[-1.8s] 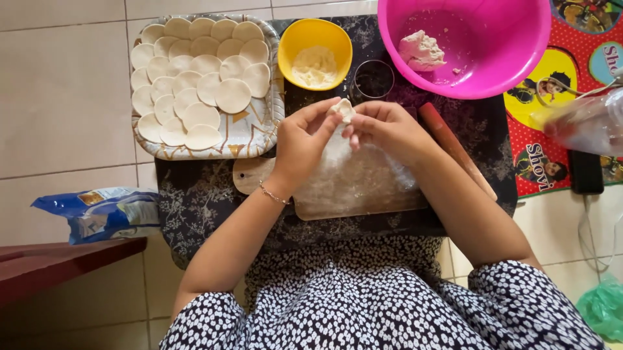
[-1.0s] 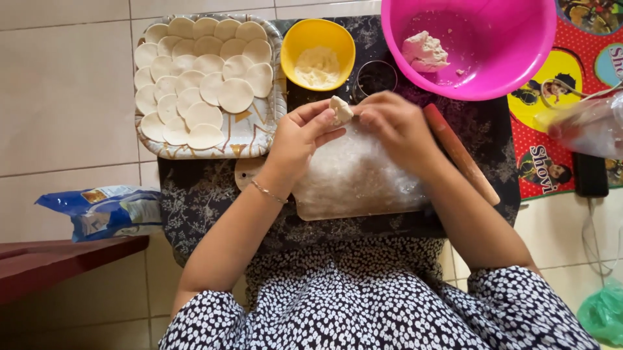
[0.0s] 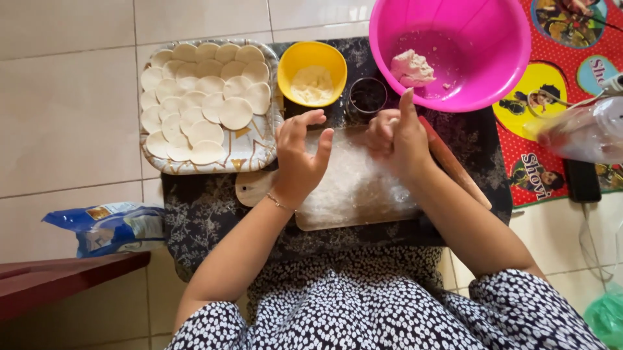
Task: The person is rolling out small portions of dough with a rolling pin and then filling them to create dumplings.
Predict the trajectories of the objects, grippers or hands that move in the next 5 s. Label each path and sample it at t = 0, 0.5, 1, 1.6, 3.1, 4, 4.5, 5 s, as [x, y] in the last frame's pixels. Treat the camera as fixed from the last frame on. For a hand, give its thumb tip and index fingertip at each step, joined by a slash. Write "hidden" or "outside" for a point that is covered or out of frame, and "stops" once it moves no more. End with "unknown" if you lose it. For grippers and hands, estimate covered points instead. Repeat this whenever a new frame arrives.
small white dough ball: [373, 138] [386, 136] [387, 132] [388, 127] [416, 125] hidden hidden [382, 127]
left hand: [331, 130]/[323, 111] [319, 122]/[321, 114] [322, 122]/[326, 118] [323, 122]/[329, 116] [319, 122]/[328, 123] [319, 122]/[328, 122] [319, 121]/[325, 117] [319, 121]/[326, 117]
right hand: [416, 91]/[389, 137] [379, 109]/[375, 134] [383, 104]/[380, 151] [388, 110]/[384, 123] [435, 92]/[414, 133] [429, 91]/[408, 129] [413, 94]/[394, 124] [384, 122]/[378, 118]

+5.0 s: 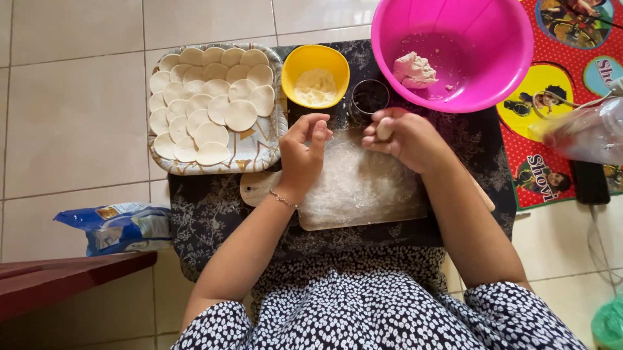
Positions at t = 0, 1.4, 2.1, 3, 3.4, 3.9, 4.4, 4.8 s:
small white dough ball: [385, 128] [396, 126] [396, 124] [394, 115] [395, 116] [397, 117] [402, 126] [393, 125]
right hand: [386, 123]/[381, 119] [398, 108]/[390, 119] [392, 111]/[384, 115] [397, 109]/[387, 105] [417, 92]/[410, 134] [405, 100]/[388, 110] [408, 97]/[396, 123] [411, 95]/[397, 129]

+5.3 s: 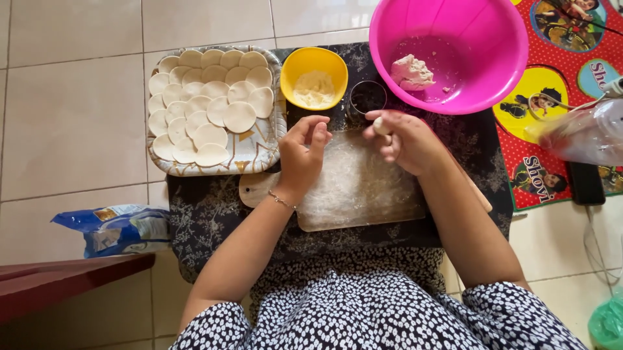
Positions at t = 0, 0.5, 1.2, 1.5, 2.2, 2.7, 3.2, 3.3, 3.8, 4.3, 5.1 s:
small white dough ball: [382, 125] [383, 126] [385, 126] [386, 126] [391, 129] [372, 130] [351, 131] [346, 130] [301, 138] hidden hidden
left hand: [324, 123]/[330, 119] [325, 123]/[331, 120] [325, 124]/[331, 120] [325, 125]/[331, 121] [324, 124]/[331, 121] [325, 124]/[331, 121] [338, 130]/[336, 120] [353, 138]/[343, 121] [301, 112]/[317, 114] [281, 108]/[301, 124] [264, 107]/[283, 127]
right hand: [389, 116]/[373, 114] [407, 98]/[404, 131] [410, 97]/[408, 138] [388, 119]/[381, 112] [396, 108]/[386, 124] [405, 98]/[401, 136] [386, 143]/[362, 108] [385, 145]/[360, 109] [392, 119]/[371, 109] [394, 114]/[374, 112] [401, 105]/[378, 111]

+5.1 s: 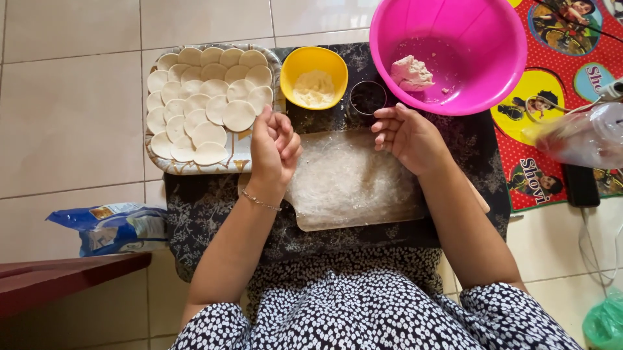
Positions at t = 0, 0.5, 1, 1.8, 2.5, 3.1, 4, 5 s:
small white dough ball: hidden [279, 136] [291, 125] [292, 126] [288, 130] [283, 134] hidden [283, 135]
left hand: [265, 106]/[284, 125] [267, 106]/[279, 122] [282, 113]/[289, 110] [278, 110]/[292, 108] [264, 102]/[278, 140] [279, 103]/[292, 104] [273, 104]/[279, 113] [277, 111]/[285, 109]

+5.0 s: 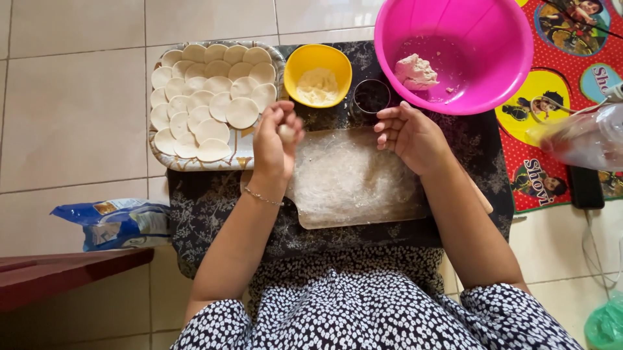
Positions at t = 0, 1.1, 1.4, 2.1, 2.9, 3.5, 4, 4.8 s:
left hand: [280, 108]/[289, 106] [281, 101]/[292, 106] [267, 101]/[284, 119] [259, 99]/[278, 123] [269, 104]/[283, 111] [258, 98]/[277, 126] [284, 100]/[288, 98] [280, 102]/[290, 103]

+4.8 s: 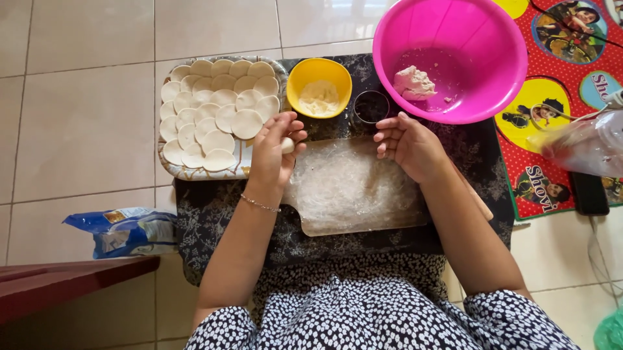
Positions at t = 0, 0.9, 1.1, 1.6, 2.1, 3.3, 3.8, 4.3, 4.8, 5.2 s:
small white dough ball: [287, 145] hidden hidden hidden [291, 128] hidden [282, 142] [296, 137] [368, 136] [388, 131]
left hand: [282, 114]/[291, 115] [275, 108]/[281, 121] [257, 107]/[269, 139] [288, 115]/[290, 110] [281, 117]/[289, 107] [266, 111]/[288, 134] [269, 113]/[290, 116] [278, 114]/[300, 118] [322, 133]/[334, 118] [309, 148]/[311, 138]
right hand: [403, 113]/[379, 123] [403, 112]/[378, 122] [403, 113]/[378, 123] [404, 112]/[379, 122] [404, 113]/[379, 123] [404, 113]/[380, 125] [403, 114]/[380, 126] [394, 119]/[375, 127] [376, 131]/[366, 125] [399, 113]/[377, 127]

